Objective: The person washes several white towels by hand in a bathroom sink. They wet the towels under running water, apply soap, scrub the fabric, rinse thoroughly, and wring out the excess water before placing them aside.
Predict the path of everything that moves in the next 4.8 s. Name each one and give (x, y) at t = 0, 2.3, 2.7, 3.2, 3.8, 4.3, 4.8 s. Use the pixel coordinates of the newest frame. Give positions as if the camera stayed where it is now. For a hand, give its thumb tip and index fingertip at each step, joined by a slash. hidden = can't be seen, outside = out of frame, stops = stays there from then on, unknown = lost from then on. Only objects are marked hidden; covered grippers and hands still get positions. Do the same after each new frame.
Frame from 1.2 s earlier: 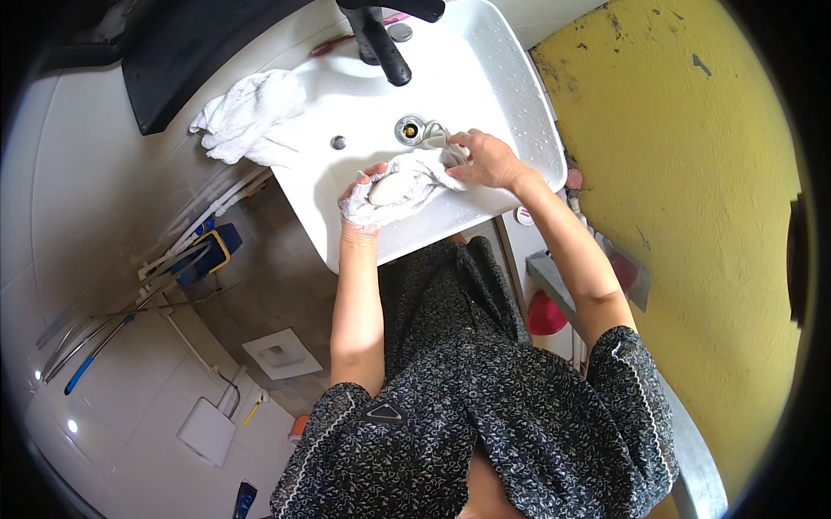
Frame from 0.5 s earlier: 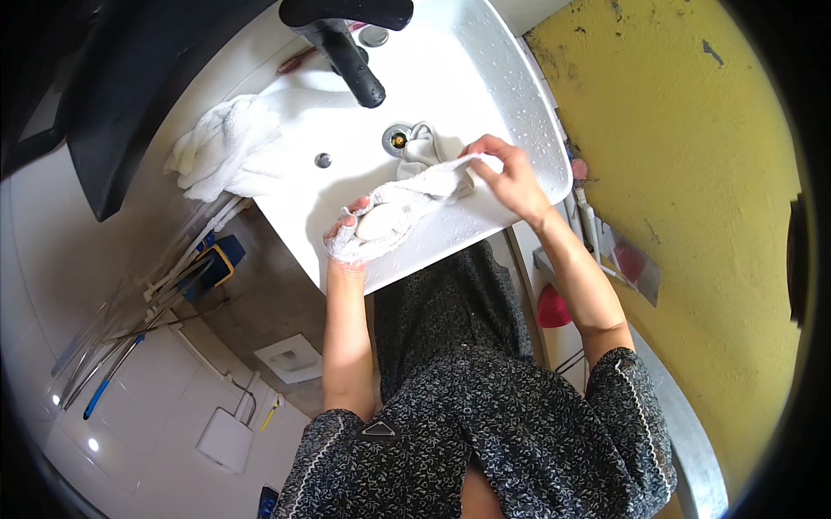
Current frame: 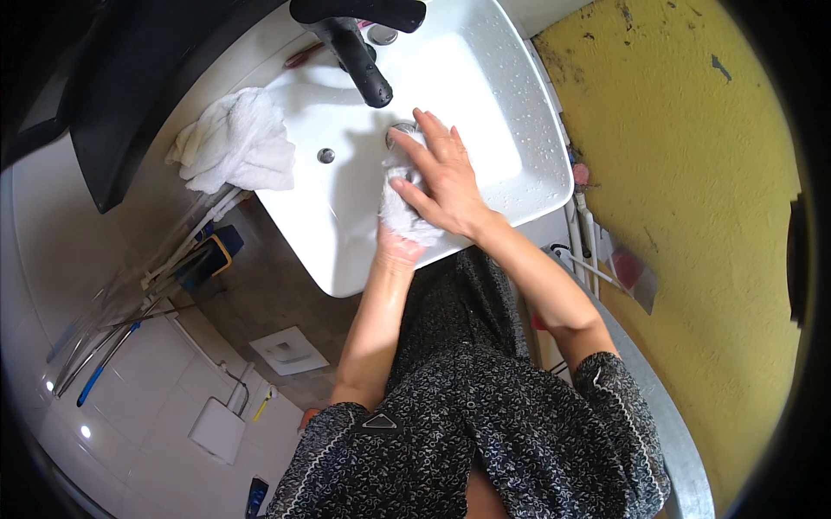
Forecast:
wet white towel: (405, 208) (343, 144) (381, 157) (364, 171) (301, 166) (315, 186) (333, 211)
cream soap bar: hidden hidden (373, 142) (433, 137) (520, 245) (511, 219) (555, 234)
left hand: (389, 166)/(424, 142) (316, 180)/(339, 148) (348, 157)/(367, 130) (345, 180)/(353, 157) (317, 211)/(281, 168) (304, 250)/(268, 192) (316, 254)/(302, 193)
right hand: (403, 179)/(402, 137) (334, 183)/(326, 152) (423, 100)/(427, 85) (436, 132)/(427, 114) (527, 236)/(519, 238) (508, 230)/(503, 230) (614, 258)/(606, 250)

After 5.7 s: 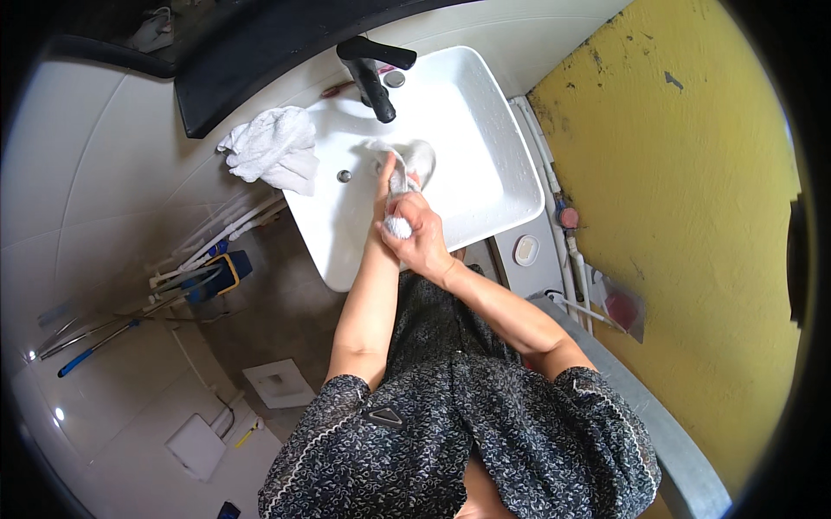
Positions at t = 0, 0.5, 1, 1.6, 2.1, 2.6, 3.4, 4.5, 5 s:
wet white towel: (405, 175) (414, 156) (433, 163) (397, 164) (393, 166) (414, 172) (406, 164) (392, 161) (397, 173)
left hand: (383, 156)/(408, 161) (400, 150)/(415, 141) (408, 140)/(426, 137) (389, 162)/(395, 162) (366, 166)/(391, 158) (405, 164)/(416, 149) (384, 160)/(408, 159) (372, 163)/(394, 157) (364, 146)/(387, 140)
right hand: (381, 215)/(392, 203) (404, 145)/(408, 129) (450, 137)/(447, 127) (407, 183)/(416, 179) (383, 194)/(380, 166) (426, 137)/(431, 131) (400, 200)/(410, 203) (385, 176)/(384, 156) (420, 161)/(416, 152)

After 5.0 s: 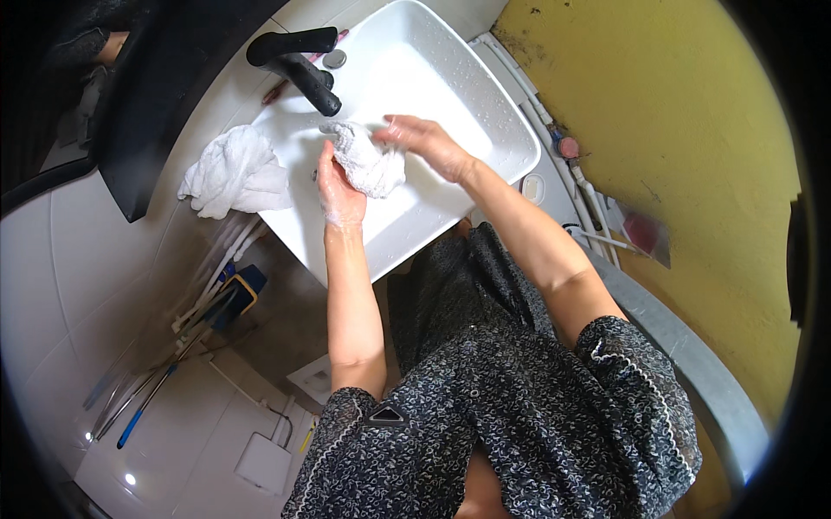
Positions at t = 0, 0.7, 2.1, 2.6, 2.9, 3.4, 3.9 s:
wet white towel: (366, 160) (363, 154) (375, 153) (393, 157) (409, 152) (368, 149) (385, 170)
left hand: (321, 143)/(346, 127) (330, 166)/(331, 159) (351, 134)/(369, 121) (345, 129)/(370, 125) (387, 180)/(376, 158) (329, 149)/(364, 130) (358, 122)/(372, 108)
right hand: (389, 139)/(382, 129) (387, 114)/(391, 116) (343, 143)/(352, 141) (368, 92)/(374, 110) (395, 77)/(406, 87) (374, 172)/(373, 158) (371, 124)/(362, 106)

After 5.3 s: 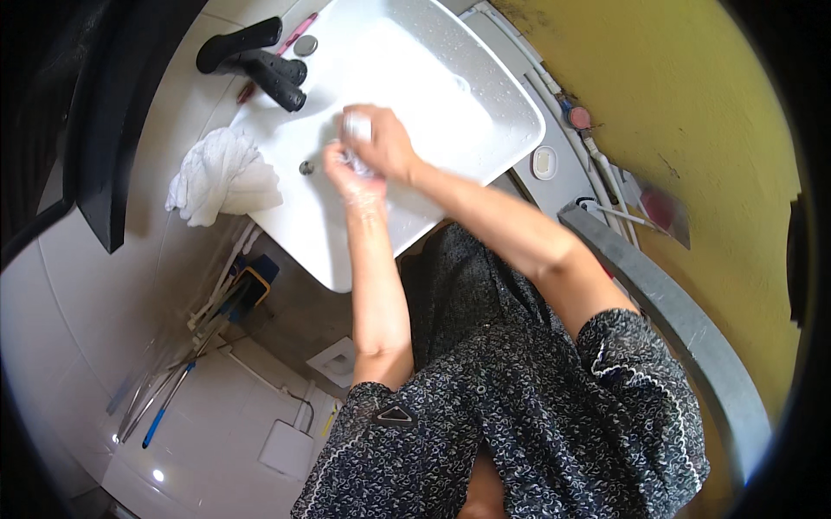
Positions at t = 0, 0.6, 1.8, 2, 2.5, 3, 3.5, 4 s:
wet white towel: (357, 143) (363, 139) (359, 120) (380, 131) (352, 176) (352, 176) (371, 162) (411, 177)
metal drain stopper: (306, 167) (306, 167) (306, 167) (306, 167) (306, 167) (306, 167) (310, 164) (367, 128)
left hand: (332, 137)/(356, 119) (335, 124)/(354, 106) (373, 107)/(362, 109) (416, 102)/(402, 110) (424, 133)/(401, 132) (348, 88)/(360, 80) (334, 152)/(314, 145) (384, 128)/(374, 114)
right hand: (352, 140)/(344, 121) (336, 112)/(336, 110) (372, 91)/(369, 104) (399, 102)/(391, 105) (391, 57)/(395, 64) (349, 66)/(339, 78) (371, 143)/(367, 135) (396, 125)/(391, 111)

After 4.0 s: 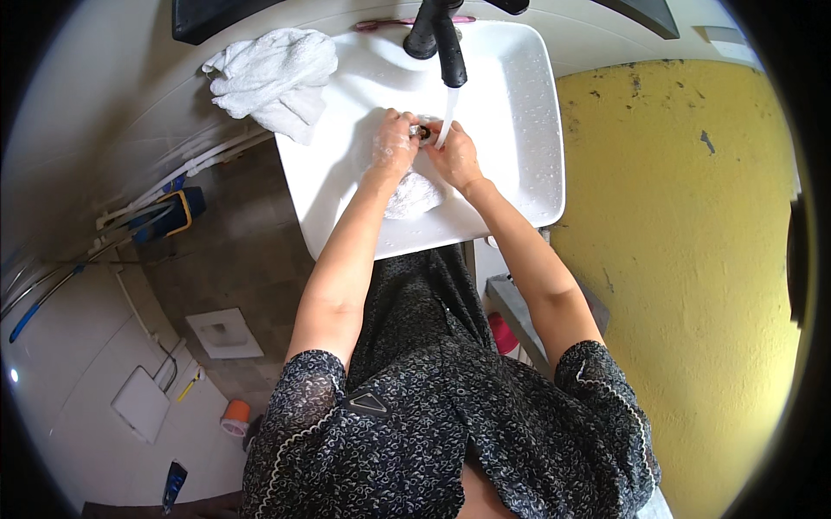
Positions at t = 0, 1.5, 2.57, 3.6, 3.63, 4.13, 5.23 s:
wet white towel: (414, 193) (423, 185) (386, 178) (438, 150) (438, 148) (436, 130) (447, 141)
metal drain stopper: (417, 131) (433, 130) hidden hidden hidden hidden hidden
left hand: (416, 139)/(416, 123) (430, 178)/(412, 152) (419, 107)/(427, 103) (389, 135)/(367, 129) (384, 138)/(362, 133) (414, 112)/(426, 106) (360, 121)/(339, 104)
right hand: (430, 144)/(434, 130) (447, 118)/(456, 139) (461, 113)/(447, 100) (476, 128)/(482, 135) (475, 126)/(478, 132) (429, 99)/(436, 93) (529, 126)/(534, 106)

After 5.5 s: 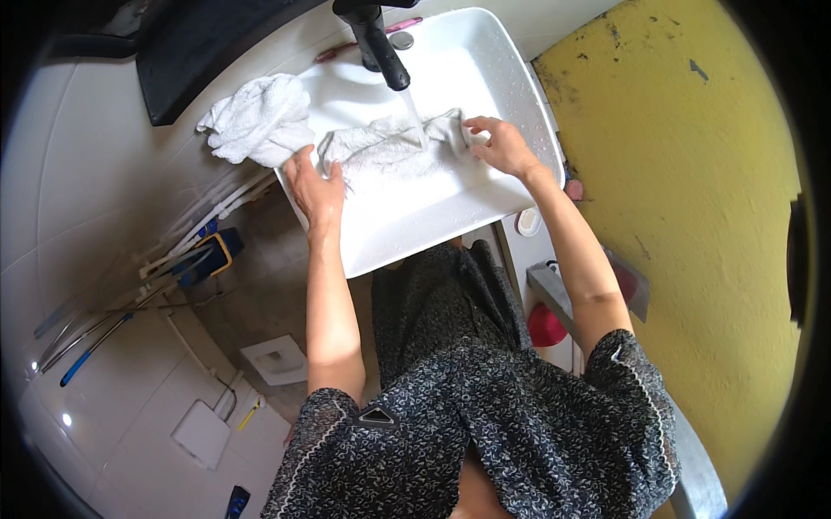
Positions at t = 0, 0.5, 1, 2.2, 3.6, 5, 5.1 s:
wet white towel: (393, 147) (406, 147) (385, 146) (424, 148) (414, 147) (388, 139) (403, 151)
left hand: (338, 164)/(310, 147) (356, 167)/(337, 154) (360, 170)/(329, 149) (398, 109)/(413, 108) (393, 122)/(400, 118) (369, 123)/(388, 120) (381, 121)/(396, 119)
right hand: (478, 141)/(470, 119) (463, 139)/(464, 121) (434, 163)/(422, 128) (422, 108)/(426, 115) (410, 109)/(416, 112) (370, 152)/(382, 148) (392, 123)/(400, 124)

